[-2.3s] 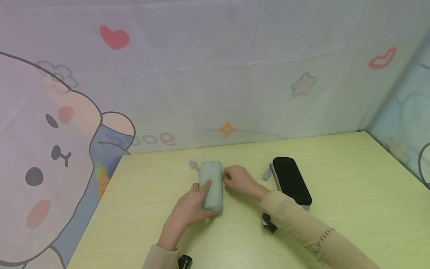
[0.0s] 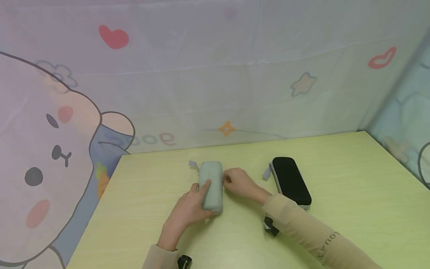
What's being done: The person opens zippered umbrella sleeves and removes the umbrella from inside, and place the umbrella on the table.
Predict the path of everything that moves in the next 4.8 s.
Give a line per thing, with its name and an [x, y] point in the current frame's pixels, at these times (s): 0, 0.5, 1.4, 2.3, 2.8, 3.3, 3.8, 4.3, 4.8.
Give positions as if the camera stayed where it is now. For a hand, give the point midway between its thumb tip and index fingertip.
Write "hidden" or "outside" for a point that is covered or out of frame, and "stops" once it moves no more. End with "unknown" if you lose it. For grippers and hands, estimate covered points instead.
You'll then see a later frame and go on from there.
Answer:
right hand: [224, 180] [224, 181] [224, 183] [224, 185] [224, 186] [224, 187] [223, 189] stops

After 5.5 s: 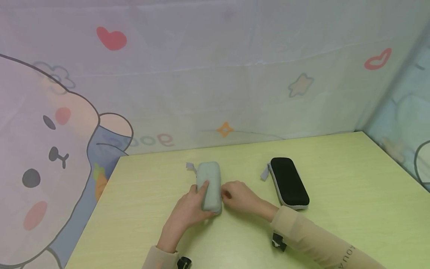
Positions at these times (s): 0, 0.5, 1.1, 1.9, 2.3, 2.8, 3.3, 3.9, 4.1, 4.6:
right hand: [222, 194] [223, 196] [224, 198] [226, 198] [227, 198] [228, 199] stops

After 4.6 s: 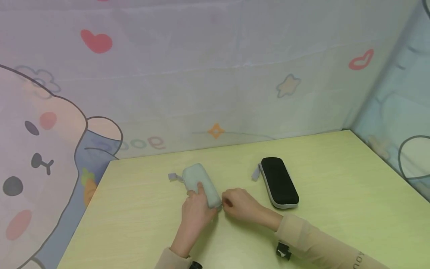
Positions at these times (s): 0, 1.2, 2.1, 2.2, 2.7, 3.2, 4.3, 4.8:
left hand: [206, 192] [207, 192] [199, 184] stops

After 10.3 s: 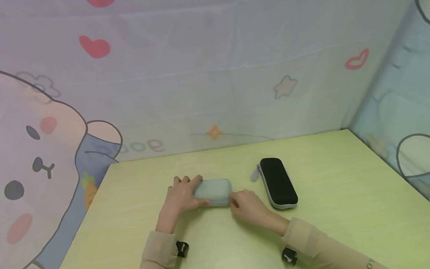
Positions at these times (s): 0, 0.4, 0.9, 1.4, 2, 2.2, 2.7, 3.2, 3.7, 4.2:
left hand: [206, 187] [206, 187] [198, 189] stops
right hand: [232, 201] [232, 201] [231, 199] [232, 200] [229, 201] [228, 201] [225, 202] [225, 202] [223, 202] [221, 203]

